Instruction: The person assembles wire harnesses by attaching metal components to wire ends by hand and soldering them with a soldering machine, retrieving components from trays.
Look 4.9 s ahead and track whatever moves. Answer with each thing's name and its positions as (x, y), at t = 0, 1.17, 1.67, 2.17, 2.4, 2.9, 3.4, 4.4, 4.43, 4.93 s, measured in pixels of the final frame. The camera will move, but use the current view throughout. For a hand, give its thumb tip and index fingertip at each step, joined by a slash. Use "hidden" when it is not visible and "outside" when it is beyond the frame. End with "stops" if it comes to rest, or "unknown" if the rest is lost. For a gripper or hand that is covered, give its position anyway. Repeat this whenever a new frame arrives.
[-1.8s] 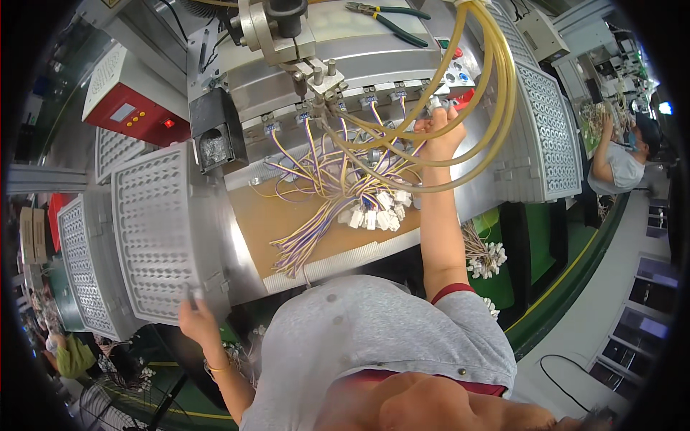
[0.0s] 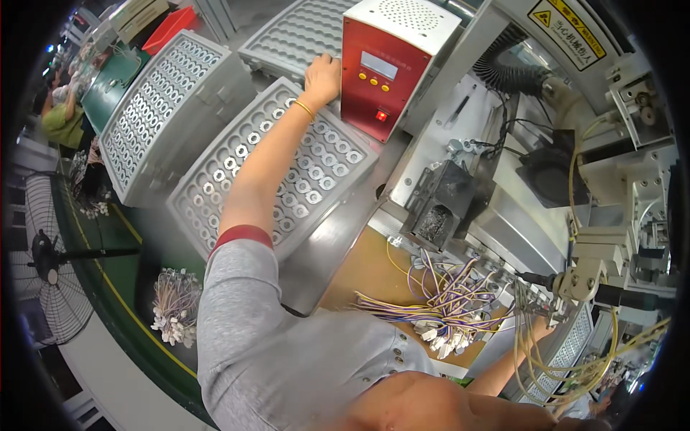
empty gray plastic tray: (296, 38) (293, 27) (304, 31) (298, 54) stops
purple and yellow wire harness: hidden hidden hidden hidden hidden (390, 302) (383, 294) (400, 292) (401, 293) (408, 301)
left hand: (338, 71)/(335, 67) (349, 51)/(351, 44) (353, 60)/(352, 54) (308, 86)/(302, 78) (288, 100)/(277, 94) (321, 211)/(326, 191) (343, 280)/(352, 262) (373, 289)/(383, 271) (372, 287)/(381, 269) (368, 302)/(369, 290)

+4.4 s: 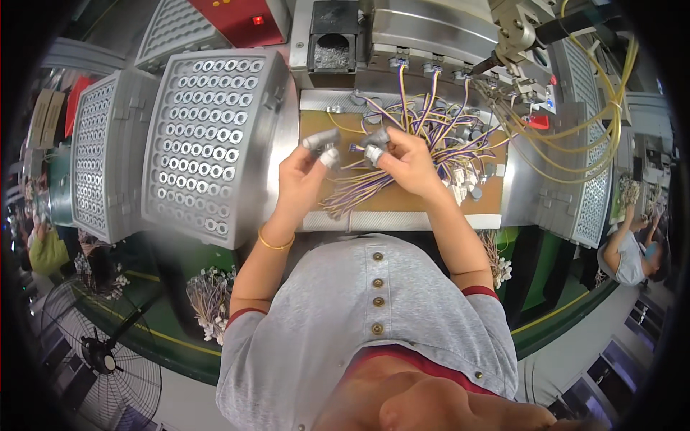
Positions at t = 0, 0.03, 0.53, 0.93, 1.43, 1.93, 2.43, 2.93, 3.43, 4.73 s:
purple and yellow wire harness: (367, 151) (367, 151) (378, 154) (376, 150) (372, 152) (381, 156) (379, 156) (382, 149) (400, 144) (402, 89)
left hand: (331, 157)/(331, 136) (330, 157)/(330, 136) (342, 178)/(337, 167) (339, 156)/(340, 146) (357, 164)/(355, 138) (367, 168)/(367, 141) (360, 159)/(364, 141) (356, 142)/(367, 131) (395, 172)/(396, 162) (337, 162)/(346, 153)
right hand: (375, 156)/(370, 149) (376, 155)/(371, 147) (384, 160)/(380, 153) (380, 161)/(376, 152) (381, 151)/(378, 142) (388, 160)/(391, 148) (384, 162)/(388, 155) (380, 150)/(380, 149) (389, 144)/(390, 136) (392, 143)/(389, 126)

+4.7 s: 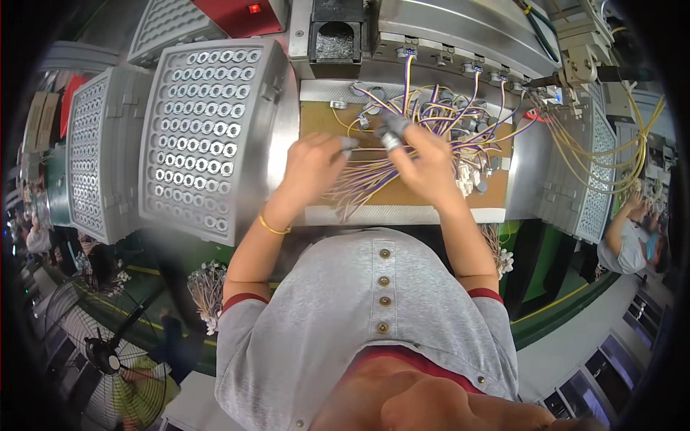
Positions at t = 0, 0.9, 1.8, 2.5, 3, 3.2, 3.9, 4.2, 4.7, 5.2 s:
purple and yellow wire harness: (383, 140) (375, 147) (387, 156) (412, 150) (445, 101) (436, 93) (442, 85) stops
purple and yellow wire harness: hidden hidden hidden hidden hidden hidden (351, 146) (369, 143) (367, 130) (380, 146)
left hand: (341, 155)/(349, 145) (188, 62)/(179, 55) (370, 165)/(373, 131) (401, 154)/(406, 135) (394, 174)/(401, 165) (383, 184)/(391, 174) (327, 147)/(332, 121) (216, 64)/(206, 61) (292, 107)/(292, 84) (360, 157)/(362, 121)
right hand: (398, 137)/(396, 118) (379, 153)/(389, 149) (395, 160)/(397, 151) (411, 153)/(407, 143) (454, 80)/(448, 84) (452, 73)/(443, 78) (363, 161)/(358, 145) (375, 153)/(370, 141) (378, 136)/(370, 124) (382, 145)/(381, 139)

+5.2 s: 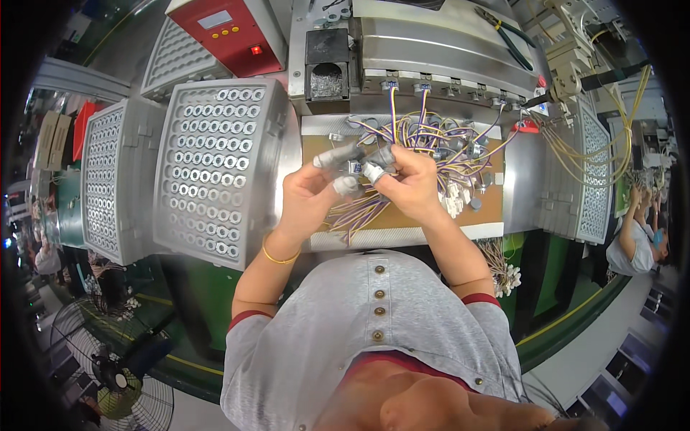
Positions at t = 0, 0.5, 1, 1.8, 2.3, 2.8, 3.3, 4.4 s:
purple and yellow wire harness: (369, 170) (372, 170) (449, 126) (453, 110) (453, 110) (453, 110) (453, 110) hidden
purple and yellow wire harness: hidden hidden hidden (367, 177) (378, 198) (377, 184) (369, 188) (377, 191)
left hand: (352, 181)/(352, 150) (354, 166)/(362, 149) (378, 197)/(386, 188) (314, 189)/(324, 168) (221, 98)/(208, 98) (223, 94)/(211, 97) (224, 95)/(213, 95) (209, 118)/(202, 120)
right hand: (372, 170)/(371, 165) (372, 175)/(371, 171) (462, 107)/(456, 110) (375, 183)/(384, 179) (382, 205)/(372, 193) (380, 191)/(372, 185) (374, 194)/(369, 188) (383, 197)/(375, 190)

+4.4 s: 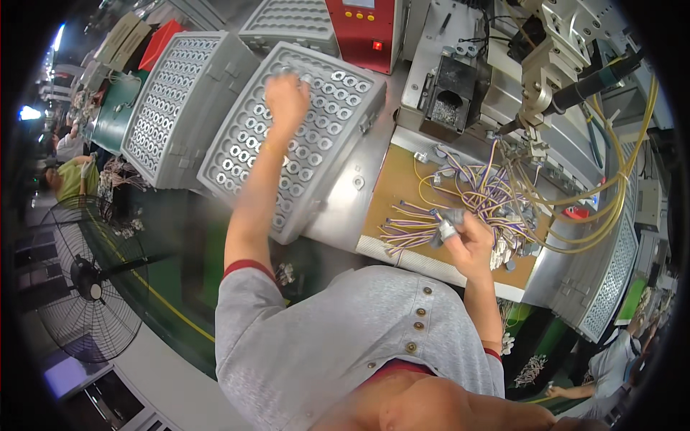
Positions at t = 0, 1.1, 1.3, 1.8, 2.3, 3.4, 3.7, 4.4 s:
purple and yellow wire harness: (444, 222) (430, 209) (432, 213) (492, 214) (522, 202) hidden hidden (538, 190)
purple and yellow wire harness: hidden hidden hidden hidden hidden (436, 230) (447, 214) (455, 218)
left hand: (305, 87)/(297, 86) (433, 217)/(444, 189) (438, 217)/(449, 200) (458, 233)/(467, 215) (430, 240)/(440, 233) (291, 78)/(275, 77) (336, 111)/(337, 95) (444, 226)/(456, 198)
right hand: (447, 229)/(442, 220) (450, 217)/(453, 216) (454, 222)/(457, 223) (511, 214)/(514, 213) (550, 191)/(544, 196) (439, 235)/(439, 233) (445, 213)/(447, 214) (459, 221)/(463, 221)

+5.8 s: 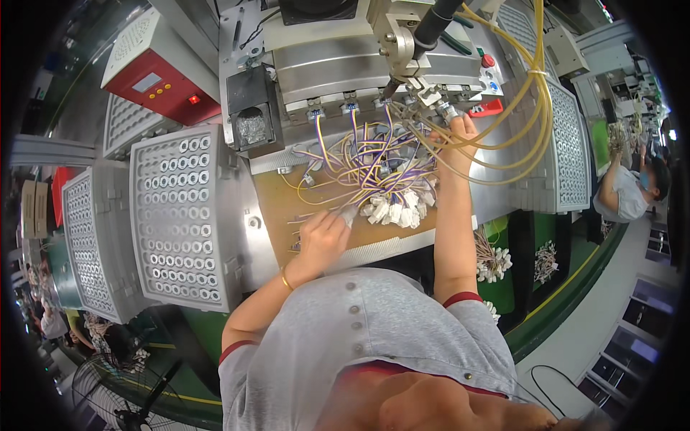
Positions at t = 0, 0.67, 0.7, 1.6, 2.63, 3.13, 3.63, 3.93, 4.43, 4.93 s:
purple and yellow wire harness: (356, 131) (349, 120) (349, 119) (373, 117) (391, 103) (392, 102) (391, 103) (383, 117) (300, 194) (308, 205)
left hand: (346, 224)/(344, 223) (351, 130)/(336, 130) (349, 128)/(335, 131) (369, 125)/(358, 136) (390, 110)/(382, 117) (392, 110)/(377, 119) (391, 109)/(377, 118) (381, 126)/(372, 137) (293, 188)/(285, 186) (264, 225)/(253, 220)
right hand: (453, 111)/(451, 115) (498, 101)/(504, 97) (497, 99)/(503, 95) (487, 88)/(493, 83) (491, 90)/(497, 87) (491, 90)/(496, 88) (491, 90)/(496, 87) (490, 89)/(495, 86) (515, 187)/(504, 180) (450, 223)/(445, 224)

